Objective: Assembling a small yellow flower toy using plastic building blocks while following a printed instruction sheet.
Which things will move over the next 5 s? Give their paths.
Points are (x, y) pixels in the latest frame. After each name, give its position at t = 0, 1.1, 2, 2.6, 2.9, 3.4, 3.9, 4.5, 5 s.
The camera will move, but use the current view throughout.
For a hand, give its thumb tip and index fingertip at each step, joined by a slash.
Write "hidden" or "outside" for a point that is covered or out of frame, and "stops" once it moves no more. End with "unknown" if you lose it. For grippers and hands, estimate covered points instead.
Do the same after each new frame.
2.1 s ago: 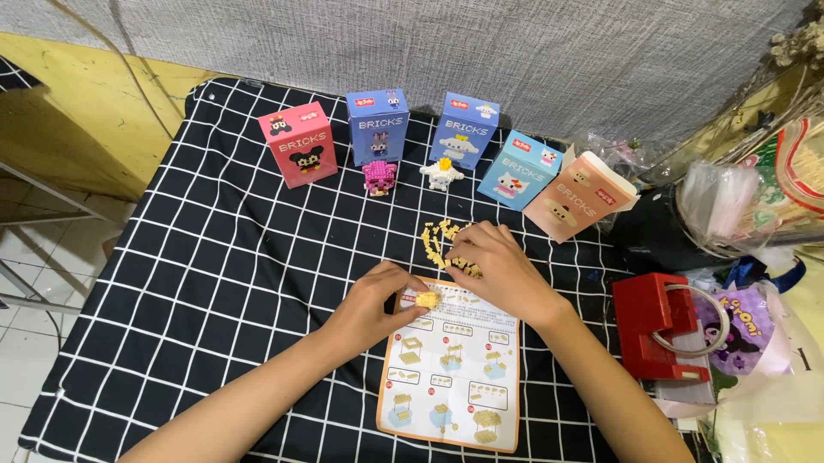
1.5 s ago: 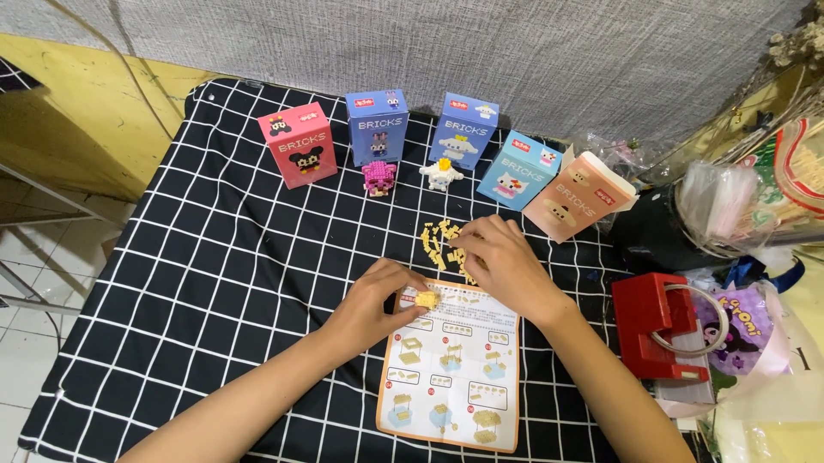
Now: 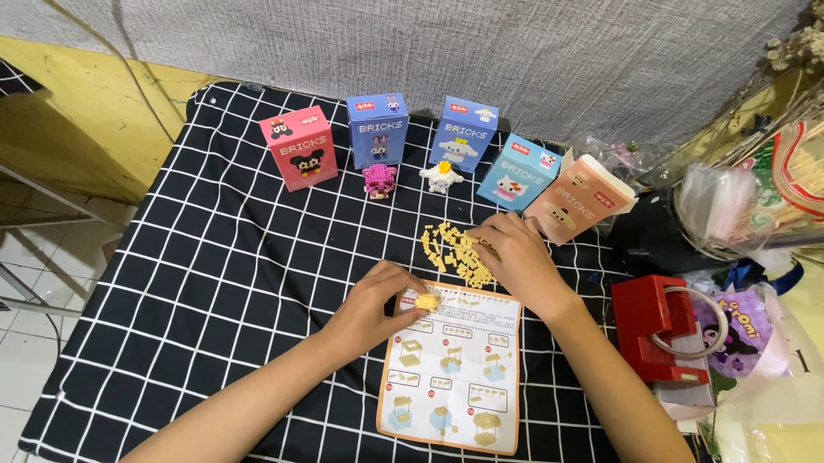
tiny yellow brick: hidden hidden hidden (484, 223) (486, 203) stops
right hand: (474, 243)/(470, 238) (494, 247)/(482, 233) (495, 249)/(486, 245) (492, 255)/(491, 254) (499, 245)/(493, 247) (501, 249)/(493, 246) (518, 263)/(510, 259) (493, 254)/(487, 253) (494, 265)/(492, 260)

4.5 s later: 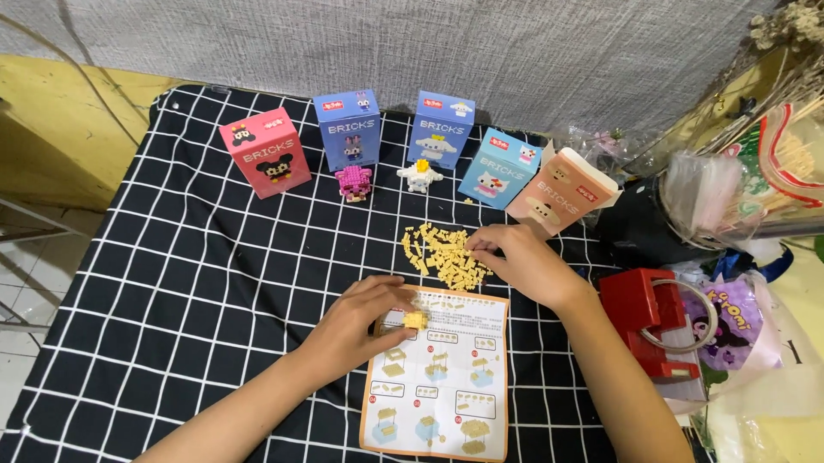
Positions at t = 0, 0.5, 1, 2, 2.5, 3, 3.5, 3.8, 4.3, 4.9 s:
pile of small yellow bricks: (445, 256) (445, 256) (445, 256) (445, 256) (445, 256) (436, 251) (436, 248) (435, 245) (431, 242) (428, 233)
left hand: (412, 335)/(413, 315) (410, 331)/(412, 310) (412, 340)/(416, 317) (409, 336)/(410, 313) (420, 332)/(411, 304) (393, 260)/(407, 256) (399, 262)/(417, 253) (397, 262)/(413, 260) (385, 253)/(401, 241) (386, 251)/(402, 239)
right hand: (474, 255)/(468, 254) (477, 266)/(475, 261) (490, 267)/(482, 275) (462, 285)/(453, 280) (461, 288)/(461, 289) (450, 267)/(440, 252) (455, 262)/(448, 256) (450, 267)/(441, 257) (453, 272)/(446, 262) (458, 263)/(449, 255)

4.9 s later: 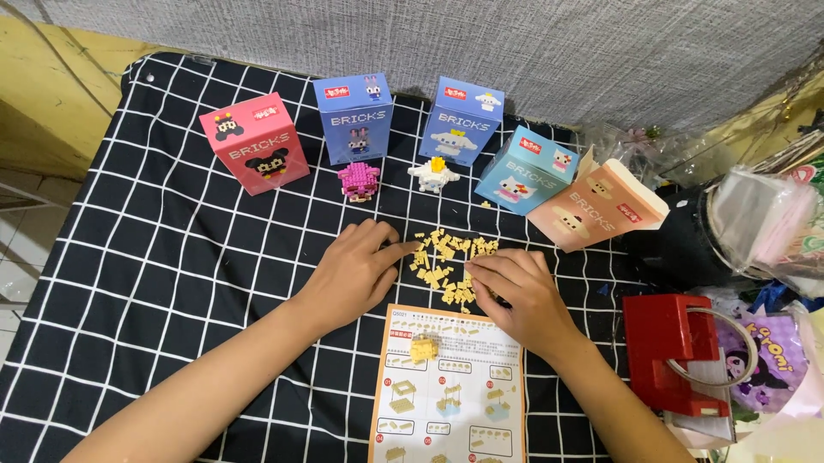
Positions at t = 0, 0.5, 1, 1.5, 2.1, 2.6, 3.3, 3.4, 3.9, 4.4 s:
partly built yellow block model: (424, 349) (424, 349) (424, 349) (424, 349) (427, 294) (418, 272) (417, 273) (418, 273) (418, 277) (439, 287)
left hand: (393, 263)/(412, 250) (395, 264)/(415, 257) (398, 264)/(414, 261) (417, 395)/(428, 328) (424, 307)/(430, 288) (415, 287)/(420, 259) (417, 286)/(412, 271) (417, 288)/(414, 269) (420, 288)/(418, 276) (446, 311)/(451, 271)
right hand: (474, 280)/(465, 271) (483, 263)/(466, 239) (480, 264)/(464, 251) (466, 250)/(467, 251) (461, 260)/(461, 260) (426, 285)/(429, 289) (425, 282)/(428, 288) (428, 283)/(429, 287) (427, 290)/(425, 271) (448, 300)/(444, 274)

